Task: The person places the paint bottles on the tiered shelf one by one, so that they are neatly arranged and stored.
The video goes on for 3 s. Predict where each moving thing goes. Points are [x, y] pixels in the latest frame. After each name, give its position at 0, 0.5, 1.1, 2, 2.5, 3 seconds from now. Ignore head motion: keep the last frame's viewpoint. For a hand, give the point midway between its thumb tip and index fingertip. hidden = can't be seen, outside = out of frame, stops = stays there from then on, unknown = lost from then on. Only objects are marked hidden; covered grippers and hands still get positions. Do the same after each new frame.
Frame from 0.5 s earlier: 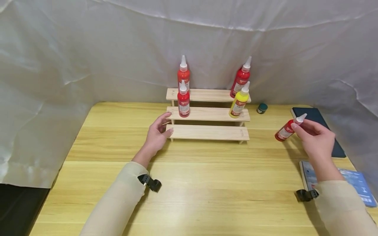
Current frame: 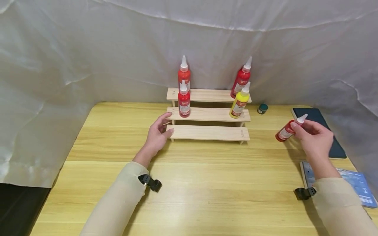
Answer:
red paint bottle with white nozzle: [289, 130] [290, 130] [281, 128] [237, 124] [219, 123] [214, 125]
right hand: [298, 121] [301, 121] [293, 120] [247, 115] [225, 114] [216, 117]

